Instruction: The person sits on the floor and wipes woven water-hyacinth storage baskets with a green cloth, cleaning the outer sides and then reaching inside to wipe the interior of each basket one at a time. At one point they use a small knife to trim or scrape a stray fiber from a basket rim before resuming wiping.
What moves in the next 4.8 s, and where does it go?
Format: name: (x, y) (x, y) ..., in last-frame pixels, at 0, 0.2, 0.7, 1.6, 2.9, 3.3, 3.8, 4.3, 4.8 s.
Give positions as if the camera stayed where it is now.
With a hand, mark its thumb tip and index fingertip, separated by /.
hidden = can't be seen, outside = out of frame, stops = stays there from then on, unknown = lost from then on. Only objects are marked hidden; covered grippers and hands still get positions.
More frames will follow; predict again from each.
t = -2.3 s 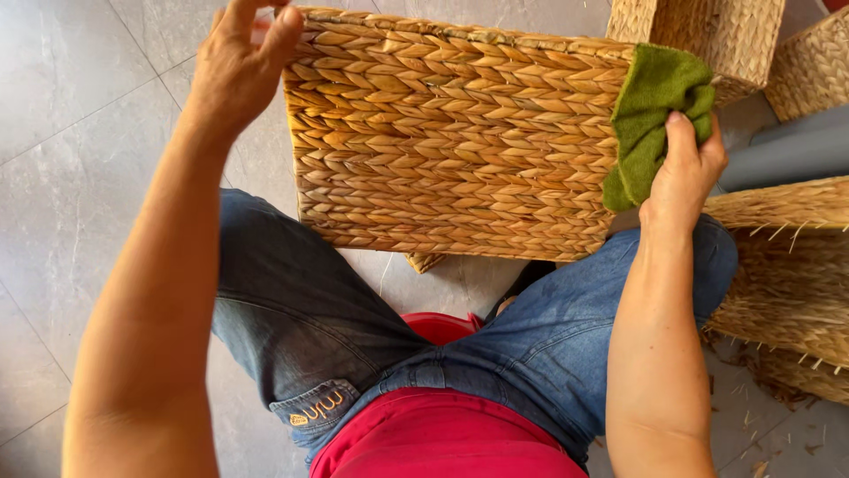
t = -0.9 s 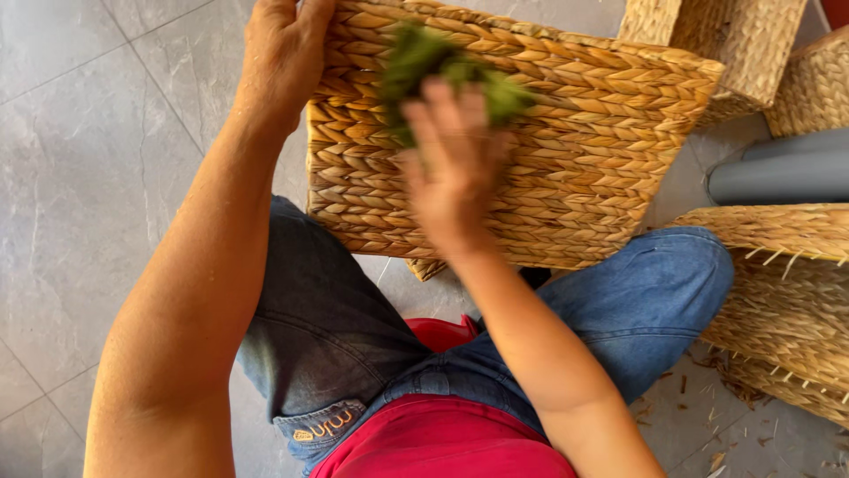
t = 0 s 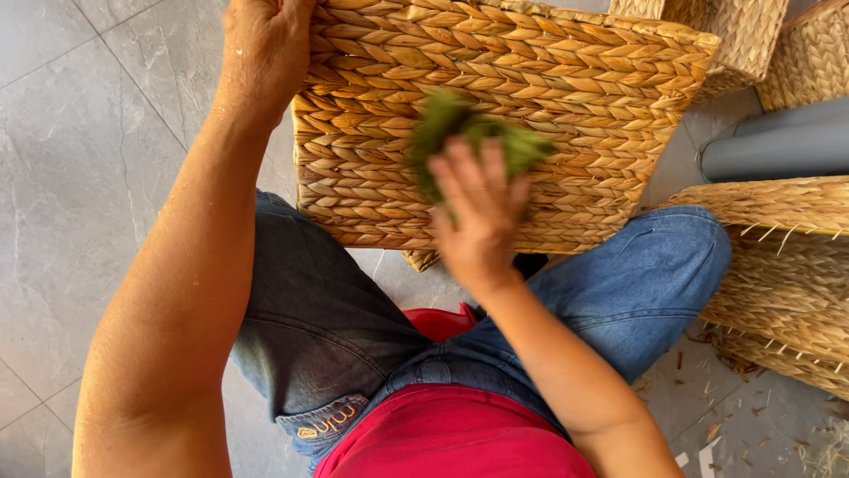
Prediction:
woven water-hyacinth basket: (484, 130) (481, 129) (480, 129) (478, 127) (482, 129) (480, 127) (483, 119) (485, 113) (484, 111)
green cloth: (471, 146) (343, 173) (582, 201) (563, 213) (496, 101) (648, 90) (515, 40) (482, 38) (541, 76)
right hand: (437, 200)/(433, 160) (352, 242)/(322, 195) (550, 235)/(566, 199) (552, 232)/(579, 192) (427, 128)/(455, 73) (632, 84)/(659, 48) (472, 53)/(481, 7) (476, 71)/(469, 21) (504, 123)/(511, 82)

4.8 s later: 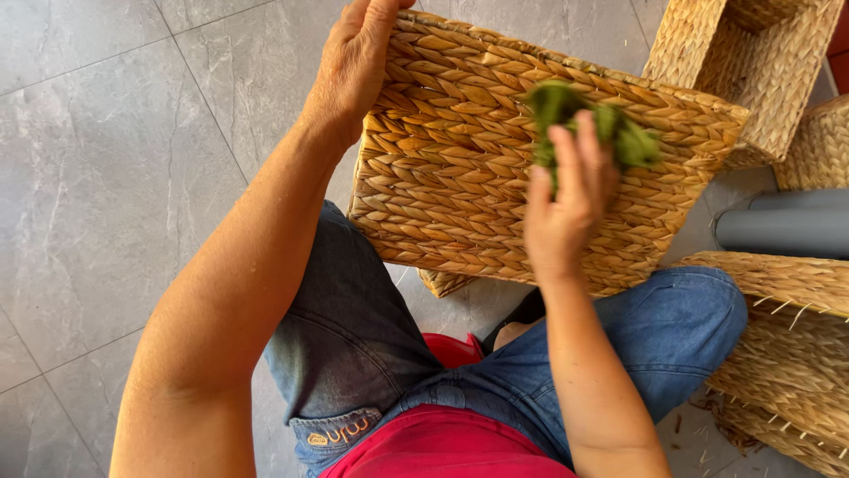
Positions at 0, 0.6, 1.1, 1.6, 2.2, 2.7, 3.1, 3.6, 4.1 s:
woven water-hyacinth basket: (531, 157) (534, 156) (534, 155) (531, 167) (515, 164) (530, 160) (543, 162) stops
green cloth: (586, 133) (543, 180) (494, 198) (539, 241) (439, 229) (620, 245) (517, 187) (651, 198) (561, 134)
left hand: (382, 0)/(410, 5) (392, 6)/(400, 2) (403, 12)/outside (401, 17)/(398, 4) (388, 22)/(390, 14) (405, 15)/(401, 0) (417, 9)/outside (424, 9)/outside (419, 8)/outside
right hand: (544, 169)/(558, 134) (525, 219)/(526, 180) (454, 237)/(452, 198) (507, 278)/(507, 243) (405, 279)/(402, 238) (585, 259)/(614, 230) (472, 215)/(484, 179) (643, 213)/(664, 190) (531, 157)/(537, 122)

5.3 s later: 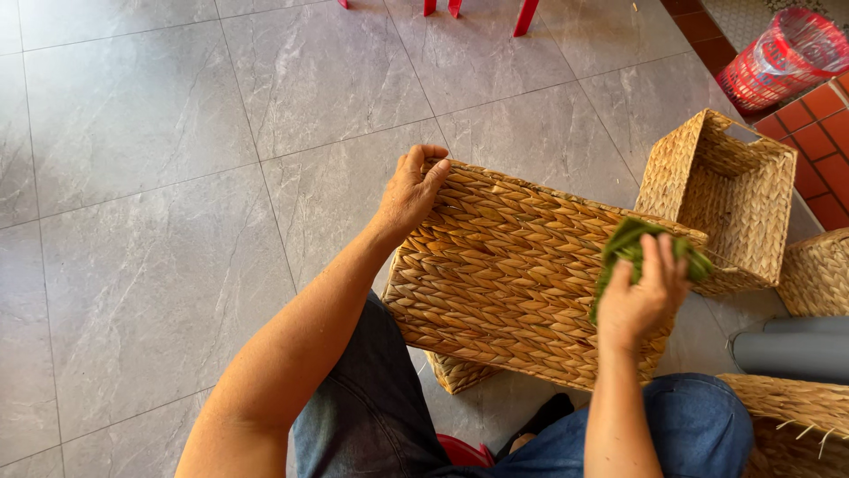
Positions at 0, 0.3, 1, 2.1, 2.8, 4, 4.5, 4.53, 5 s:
green cloth: (643, 262) (542, 221) (565, 233) (476, 210) (653, 296) (437, 300) (576, 364) (576, 361) (418, 314)
left hand: (443, 162)/(442, 155) (439, 162)/(439, 154) (438, 163)/(438, 156) (418, 149)/(436, 156) (435, 162)/(437, 159) unknown
right hand: (624, 259)/(644, 238) (507, 235)/(516, 204) (529, 230)/(537, 205) (435, 228)/(443, 190) (628, 305)/(647, 277) (409, 345)/(400, 306) (536, 389)/(534, 354) (537, 389)/(536, 354) (389, 368)/(378, 329)

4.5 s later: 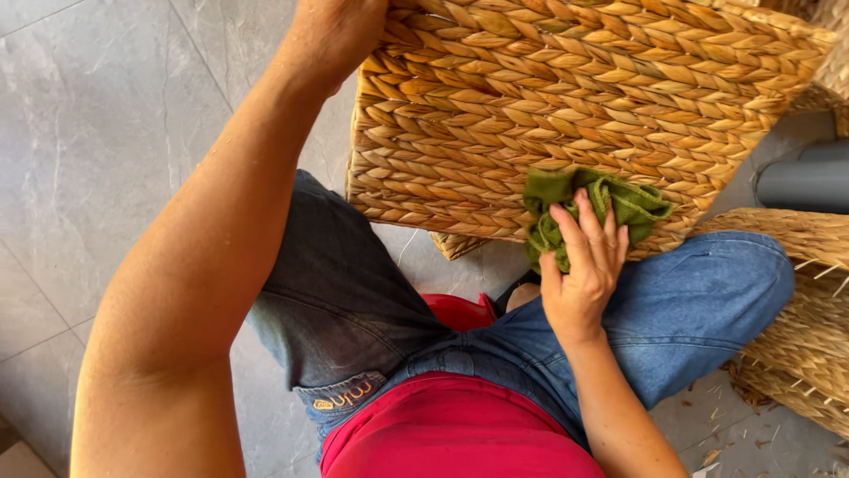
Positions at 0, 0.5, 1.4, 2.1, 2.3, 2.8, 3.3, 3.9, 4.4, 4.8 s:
woven water-hyacinth basket: (570, 113) (556, 112) (527, 111) (521, 116) (519, 114) (521, 118) (523, 111) (519, 114) (529, 113) (539, 116)
green cloth: (592, 212) (397, 172) (520, 193) (645, 223) (564, 202) (574, 197) (570, 182) (670, 189) (510, 120) (705, 127)
right hand: (542, 245)/(545, 208) (371, 237)/(347, 197) (471, 228)/(484, 184) (601, 234)/(629, 208) (500, 221)/(519, 187) (537, 224)/(552, 190) (507, 203)/(532, 161) (628, 189)/(664, 157) (455, 160)/(460, 106) (682, 124)/(720, 89)

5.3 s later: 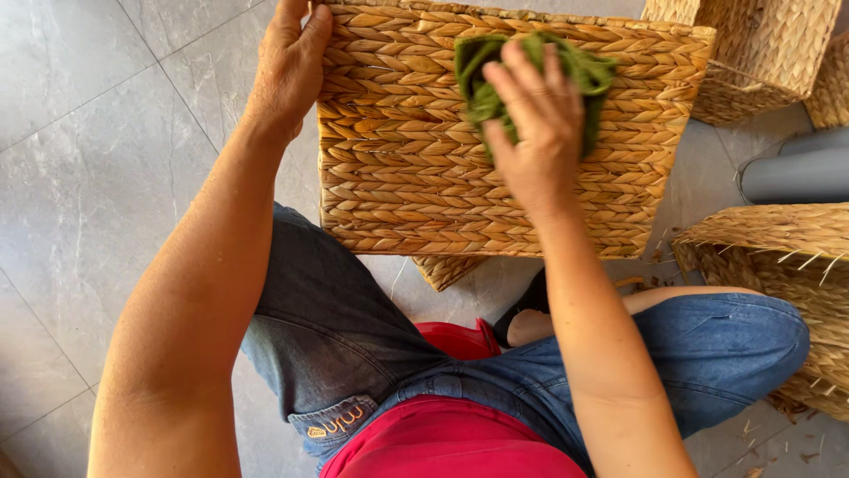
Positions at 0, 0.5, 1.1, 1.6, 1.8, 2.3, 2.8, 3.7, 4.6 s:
woven water-hyacinth basket: (497, 135) (500, 130) (495, 137) (500, 139) (497, 138) (490, 139) (480, 132) (497, 137) (485, 179)
green cloth: (533, 88) (644, 88) (563, 92) (507, 142) (393, 166) (626, 206) (449, 207) (631, 228) (623, 294)
left hand: (323, 9)/outside outside (321, 12)/outside (324, 14)/(337, 26) (322, 13)/(331, 22) (322, 17)/outside (307, 9)/outside (323, 7)/(316, 9) (278, 35)/(291, 35)
right hand: (500, 115)/(501, 76) (587, 86)/(602, 50) (543, 110)/(535, 72) (454, 174)/(446, 132) (354, 217)/(331, 175) (586, 220)/(596, 183) (402, 245)/(397, 211) (644, 232)/(663, 204) (685, 223)/(676, 202)

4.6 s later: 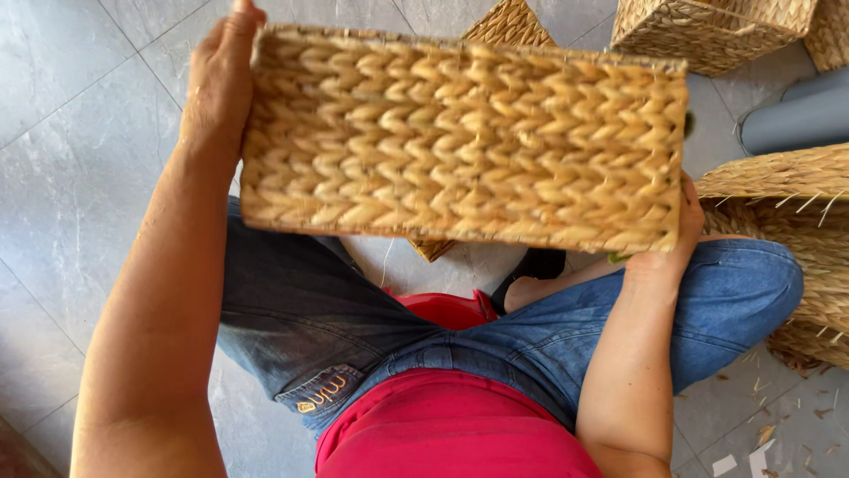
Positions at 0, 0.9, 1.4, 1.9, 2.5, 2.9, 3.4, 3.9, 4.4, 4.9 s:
woven water-hyacinth basket: (464, 143) (461, 152) (464, 122) (456, 113) (467, 125) (475, 169) (479, 168) (490, 167) (540, 126) (534, 102)
green cloth: (618, 256) (672, 211) (677, 213) (633, 212) (688, 273) (763, 317) (376, 184) (580, 176) (391, 160) (578, 153)
left hand: (233, 1)/(251, 4) (267, 28)/(263, 27) (261, 44)/(248, 2) (297, 38)/(308, 72) (178, 119)/(222, 152) (212, 202)/(262, 213) (226, 194)/(275, 202) (242, 191)/(287, 198) (277, 157)/(314, 162) (326, 124)/(359, 132)
right hand: (678, 178)/(668, 156) (688, 170)/(686, 145) (709, 180)/(703, 147) (641, 189)/(639, 162) (699, 254)/(709, 220) (787, 321)/(798, 283) (337, 223)/(331, 183) (552, 200)/(560, 176) (359, 201)/(355, 176) (558, 167)/(564, 149)

